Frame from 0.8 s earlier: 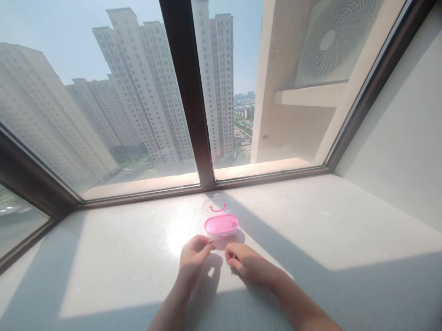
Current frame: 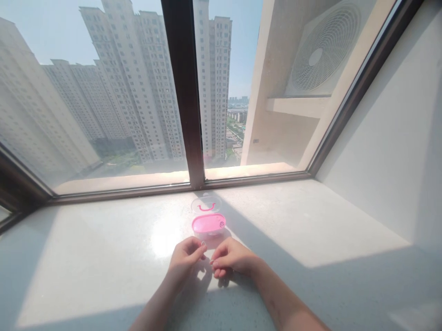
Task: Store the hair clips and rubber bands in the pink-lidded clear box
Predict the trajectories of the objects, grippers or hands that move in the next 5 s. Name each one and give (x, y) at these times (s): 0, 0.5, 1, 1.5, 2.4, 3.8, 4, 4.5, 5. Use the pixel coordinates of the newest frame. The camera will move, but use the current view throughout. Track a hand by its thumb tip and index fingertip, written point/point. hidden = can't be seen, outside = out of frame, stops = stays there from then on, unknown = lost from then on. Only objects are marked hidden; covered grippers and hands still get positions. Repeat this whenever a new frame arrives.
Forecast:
small clear rubber band: (211, 262) (209, 254) (209, 251) (211, 255) (209, 251) (209, 245) stops
left hand: (208, 246)/(203, 251) (212, 248)/(207, 257) (211, 251)/(210, 260) (213, 254)/(211, 261) (210, 246)/(205, 256) stops
right hand: (212, 268)/(212, 268) (207, 259)/(212, 264) (208, 250)/(210, 258) (208, 256)/(213, 260) (207, 255)/(208, 259) (211, 246)/(212, 252) stops

